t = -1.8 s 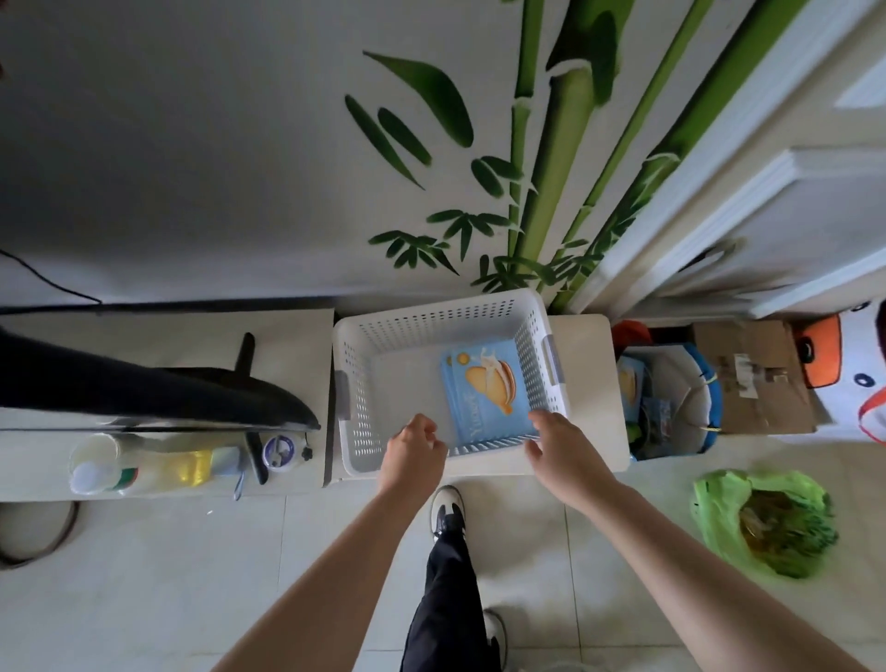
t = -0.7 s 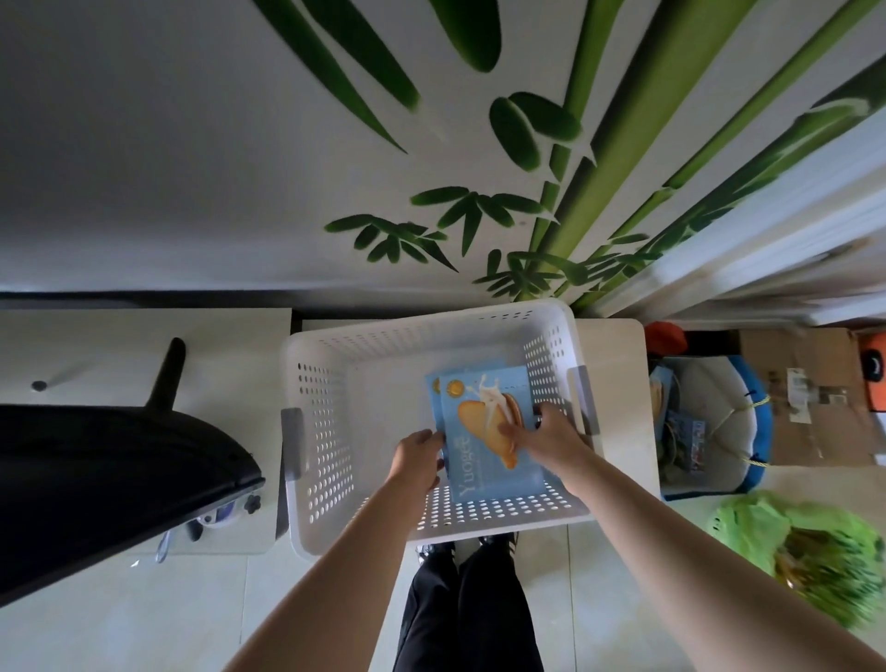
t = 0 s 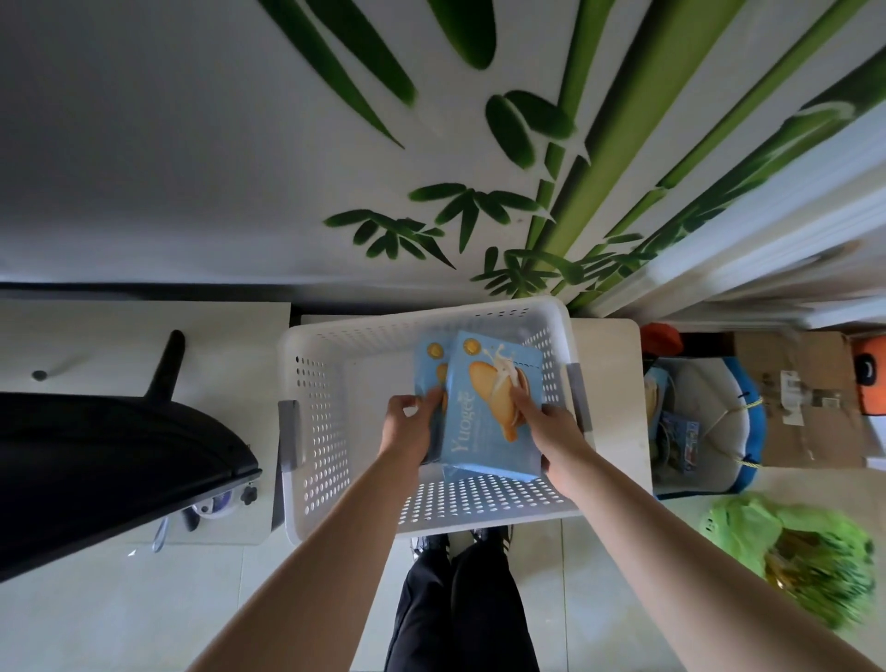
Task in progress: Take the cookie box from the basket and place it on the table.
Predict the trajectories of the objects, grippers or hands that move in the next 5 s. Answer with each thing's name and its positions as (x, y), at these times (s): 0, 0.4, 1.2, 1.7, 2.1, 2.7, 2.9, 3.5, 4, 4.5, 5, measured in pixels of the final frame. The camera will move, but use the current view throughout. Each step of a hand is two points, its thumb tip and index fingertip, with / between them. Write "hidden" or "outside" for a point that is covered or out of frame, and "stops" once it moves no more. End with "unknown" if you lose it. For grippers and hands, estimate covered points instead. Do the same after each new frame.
light blue cookie box: (494, 405) (513, 415) hidden hidden hidden hidden hidden hidden hidden outside outside
light blue cookie box: (436, 398) (406, 426) hidden hidden hidden hidden hidden hidden hidden outside outside
left hand: (438, 384)/(425, 401) (375, 413)/(370, 421) unknown
right hand: (508, 388)/(508, 419) (543, 385)/(535, 400) unknown

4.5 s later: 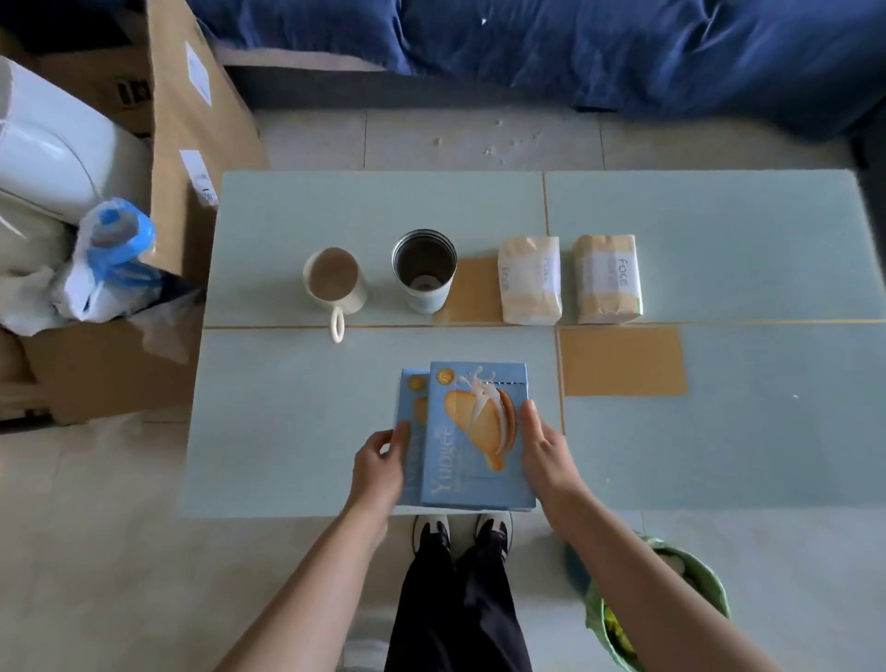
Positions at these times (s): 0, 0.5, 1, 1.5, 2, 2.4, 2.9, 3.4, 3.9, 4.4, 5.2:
light blue cookie box: (479, 434) (481, 425) (461, 427) (467, 406) (469, 403) (469, 403) (469, 403) hidden hidden hidden hidden
light blue cookie box: (414, 434) (430, 417) hidden hidden hidden hidden outside hidden hidden hidden hidden
left hand: (404, 418)/(411, 437) (430, 417)/(425, 420) (440, 415)/(432, 419) (449, 396)/(436, 401) (464, 400)/(456, 378) (645, 520)/(645, 501) outside outside unknown
right hand: (525, 397)/(497, 433) (516, 406)/(503, 432) (487, 398)/(480, 423) (495, 383)/(489, 402) (556, 433)/(564, 416) (696, 658)/(711, 607) outside outside unknown

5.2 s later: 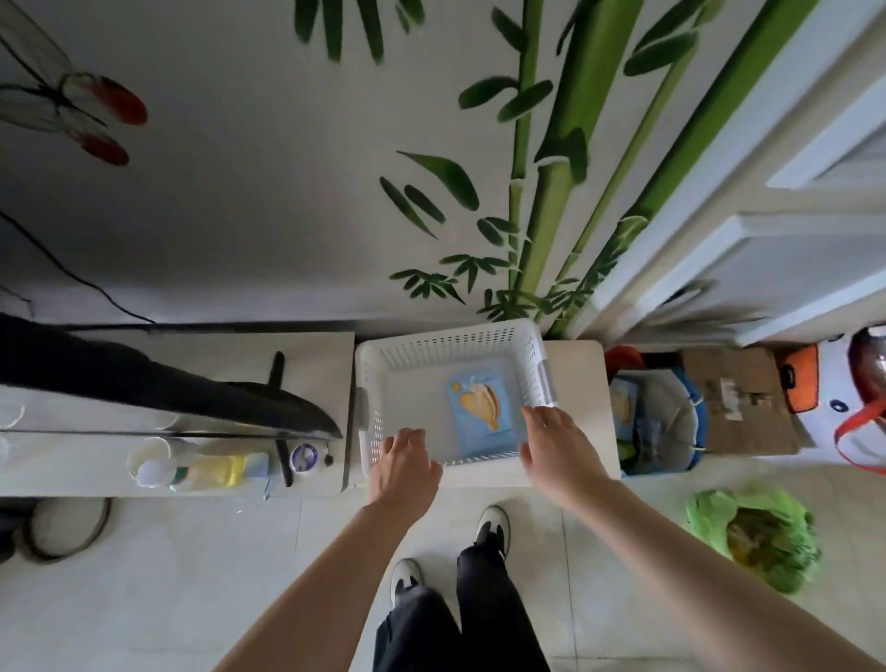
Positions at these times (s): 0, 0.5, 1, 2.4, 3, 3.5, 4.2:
light blue cookie box: (480, 412) (480, 412) (481, 414) (476, 396) (476, 378) (416, 411) outside
light blue cookie box: hidden hidden hidden (440, 394) (412, 385) (315, 435) outside
left hand: (431, 455)/(423, 426) (454, 425)/(443, 413) (451, 402)/(452, 418) (441, 392)/(437, 394) (397, 380)/(401, 382) (317, 426)/(308, 424) outside
right hand: (523, 439)/(524, 407) (502, 405)/(511, 394) (483, 397)/(493, 415) (496, 380)/(490, 396) (509, 360)/(505, 394) (462, 375)/(448, 407) (260, 652)/outside

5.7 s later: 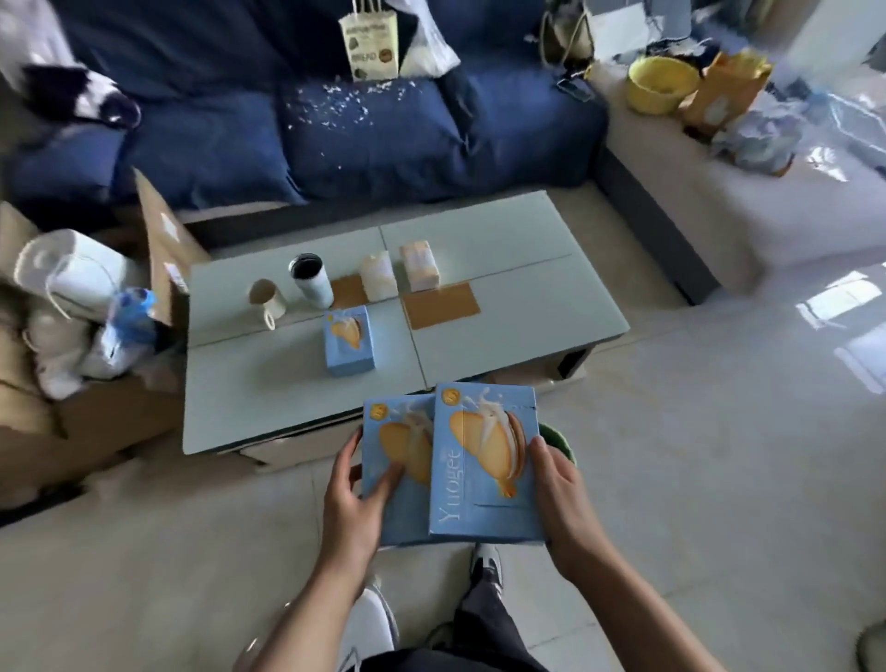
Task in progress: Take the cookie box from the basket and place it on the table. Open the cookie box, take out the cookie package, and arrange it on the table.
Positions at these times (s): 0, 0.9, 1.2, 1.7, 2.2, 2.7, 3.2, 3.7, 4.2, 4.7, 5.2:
light blue cookie box: (486, 460) (363, 310) (349, 292) (353, 310) (357, 321) (356, 324) (345, 328) (344, 326) (344, 323) (344, 320) (383, 334)
light blue cookie box: (401, 468) (293, 305) (292, 292) (314, 314) (327, 331) (327, 335) (343, 351) (362, 370) (383, 391) stops
left hand: (399, 463)/(367, 429) (289, 309)/(271, 299) (283, 292)/(276, 289) (312, 310)/(306, 309) (329, 332)/(321, 324) (327, 340)/(323, 333) (317, 330)/(332, 337) (310, 322)/(326, 335) (335, 324)/(333, 322) (331, 320)/(333, 317) (370, 335)/(368, 324)
right hand: (530, 430)/(511, 462) (389, 286)/(384, 313) (373, 275)/(367, 291) (372, 293)/(366, 307) (376, 308)/(370, 315) (375, 309)/(371, 323) (365, 312)/(355, 320) (356, 306)/(358, 322) (362, 316)/(362, 315) (364, 313)/(361, 309) (402, 336)/(402, 342)

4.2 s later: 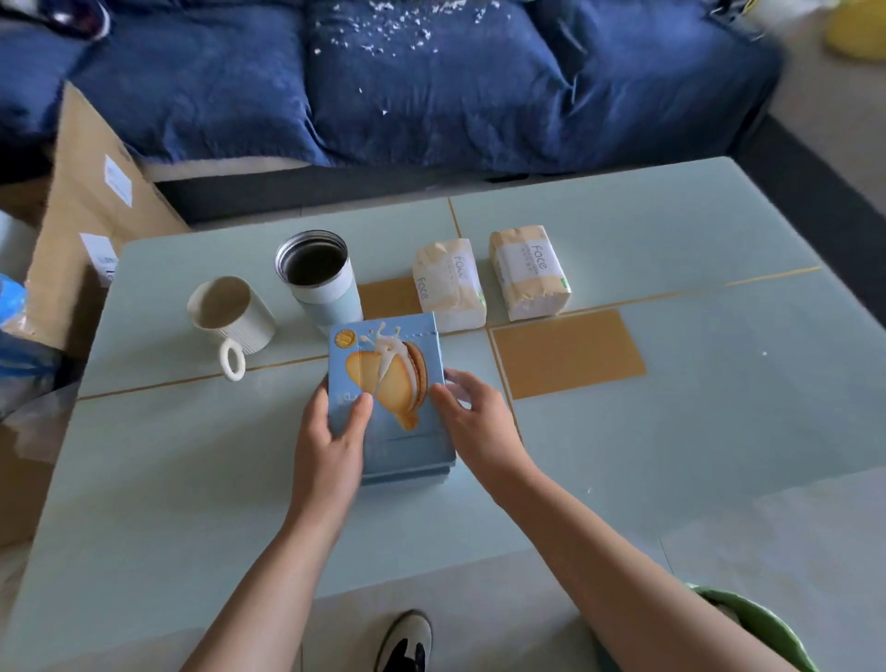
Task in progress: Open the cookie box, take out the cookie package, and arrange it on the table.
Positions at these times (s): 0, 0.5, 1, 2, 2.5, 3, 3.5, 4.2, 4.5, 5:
light blue cookie box: (389, 392) (391, 397) (503, 493) (692, 647) (691, 668) (692, 660) outside (697, 664) (697, 661) outside
left hand: (367, 396)/(363, 387) (361, 394)/(364, 383) (473, 471)/(469, 436) outside/(676, 565) (694, 668)/(672, 544) (690, 650)/(689, 597) (688, 665)/(695, 591) (684, 668)/(686, 581) (691, 654)/(691, 576) outside/(699, 592)
right hand: (432, 382)/(428, 373) (440, 381)/(430, 364) (562, 477)/(547, 477) (724, 662)/(716, 644) (789, 664)/(773, 628) (715, 639)/(708, 634) (692, 614)/(720, 633) (680, 621)/(725, 593) (685, 617)/(714, 613) (689, 631)/(737, 618)

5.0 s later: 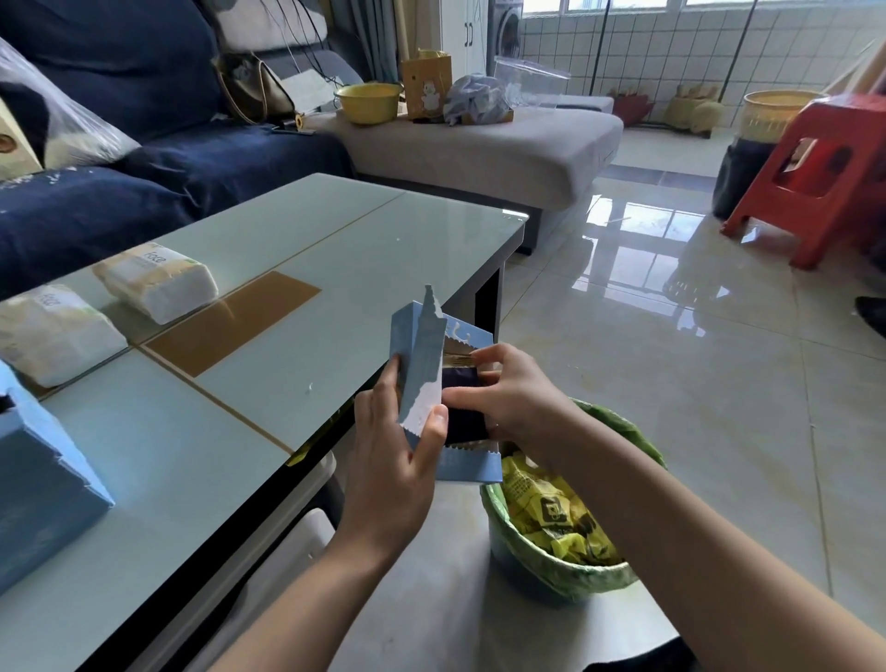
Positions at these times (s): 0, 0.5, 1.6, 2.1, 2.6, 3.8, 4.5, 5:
light blue cookie box: (442, 398) (441, 394) (441, 388) (494, 409) (530, 445) (560, 503) (560, 503) hidden
dark blue cookie packets with gold edges: (465, 402) (466, 403) (493, 357) (599, 356) (650, 376) (578, 387) (333, 350) (191, 365)
left hand: (441, 403)/(401, 351) (437, 404)/(396, 344) (419, 378)/(405, 357) (467, 369)/(461, 362) (535, 457)/(499, 419) (538, 464)/(510, 435) (309, 364)/(301, 340) (177, 376)/(154, 369)
right hand: (432, 396)/(461, 362) (434, 401)/(441, 394) (487, 343)/(507, 333) (593, 344)/(611, 340) (638, 356)/(661, 352) (566, 372)/(582, 364) (313, 342)/(345, 322) (182, 352)/(205, 330)

